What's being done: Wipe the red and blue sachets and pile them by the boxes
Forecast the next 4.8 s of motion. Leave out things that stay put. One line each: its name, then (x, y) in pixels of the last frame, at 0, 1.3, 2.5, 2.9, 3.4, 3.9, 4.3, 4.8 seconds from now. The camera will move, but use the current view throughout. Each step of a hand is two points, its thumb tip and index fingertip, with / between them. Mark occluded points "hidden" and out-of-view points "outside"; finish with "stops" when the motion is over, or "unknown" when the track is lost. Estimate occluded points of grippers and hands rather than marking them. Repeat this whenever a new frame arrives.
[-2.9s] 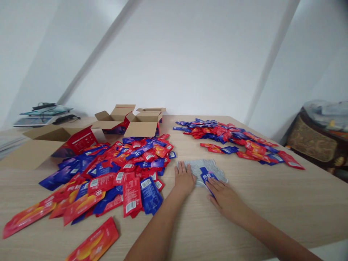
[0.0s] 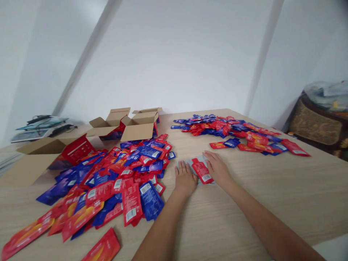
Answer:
red sachet: (202, 171) (196, 173) (199, 167) (200, 169) (210, 165) (148, 149) (160, 191) (160, 191)
red sachet: (218, 146) (218, 146) (218, 146) (218, 146) (218, 146) (218, 146) (221, 146) (199, 166)
right hand: (207, 161)/(201, 153) (200, 175)/(193, 167) (203, 156)/(200, 145) (200, 180)/(197, 170) (213, 163)/(207, 159) (187, 139)/(186, 134) (228, 147)/(222, 144) (206, 159)/(198, 159)

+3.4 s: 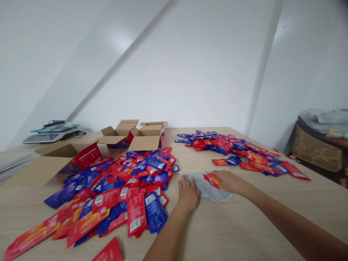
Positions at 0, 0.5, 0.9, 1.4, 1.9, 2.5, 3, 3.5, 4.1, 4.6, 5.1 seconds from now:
red sachet: (213, 181) (157, 158) (166, 196) stops
red sachet: (220, 162) (220, 162) (224, 163) (203, 180) (207, 175) (200, 180) (197, 179) (207, 173) (194, 177) (192, 162) (200, 181)
right hand: (216, 178)/(210, 174) (192, 153)/(190, 149) (230, 164)/(225, 161) (209, 174)/(201, 174) (208, 183)/(204, 175) (207, 177)/(200, 167) (200, 186)/(194, 179) (212, 181)/(205, 176) (199, 184)/(193, 177) (198, 169)/(193, 161) (203, 182)/(199, 174)

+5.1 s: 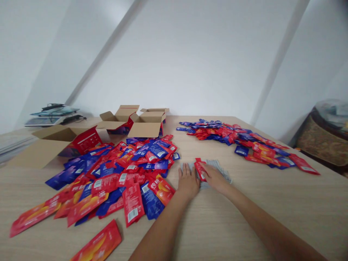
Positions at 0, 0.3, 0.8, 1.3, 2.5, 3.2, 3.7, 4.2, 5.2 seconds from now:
red sachet: (201, 170) (204, 173) (172, 162) (140, 152) stops
blue sachet: (241, 151) (241, 151) (241, 151) (241, 151) (199, 163) (204, 163) (197, 165) (211, 160) (196, 154)
right hand: (203, 171)/(199, 163) (204, 184)/(202, 173) unknown

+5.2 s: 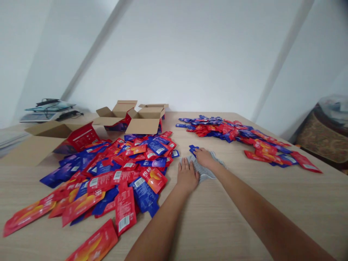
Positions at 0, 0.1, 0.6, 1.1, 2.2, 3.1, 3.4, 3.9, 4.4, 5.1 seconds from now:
blue sachet: (196, 152) (195, 151) (202, 157) (201, 154) (176, 149) (124, 191) stops
red sachet: hidden hidden (255, 156) (255, 156) (255, 156) (220, 151) (210, 150) (198, 164) (216, 160) (198, 166)

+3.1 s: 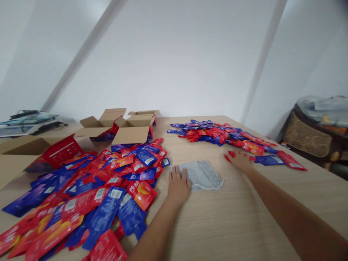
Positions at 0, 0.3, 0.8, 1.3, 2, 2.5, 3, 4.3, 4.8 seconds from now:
red sachet: (211, 158) (201, 157) (188, 174) (207, 168) (188, 176) (198, 170) (186, 166) hidden (140, 148)

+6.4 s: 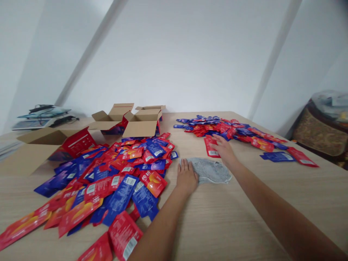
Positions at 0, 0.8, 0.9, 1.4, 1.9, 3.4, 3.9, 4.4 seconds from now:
red sachet: (212, 146) (214, 158) (213, 158) (198, 164) (208, 161) (206, 171) (209, 162) hidden
right hand: (210, 145)/(212, 136) (216, 160)/(213, 153) (215, 159)/(211, 150) (200, 168)/(196, 161) (208, 162)/(204, 152) (207, 180)/(202, 169) (209, 158)/(203, 154) (143, 200)/(132, 196)

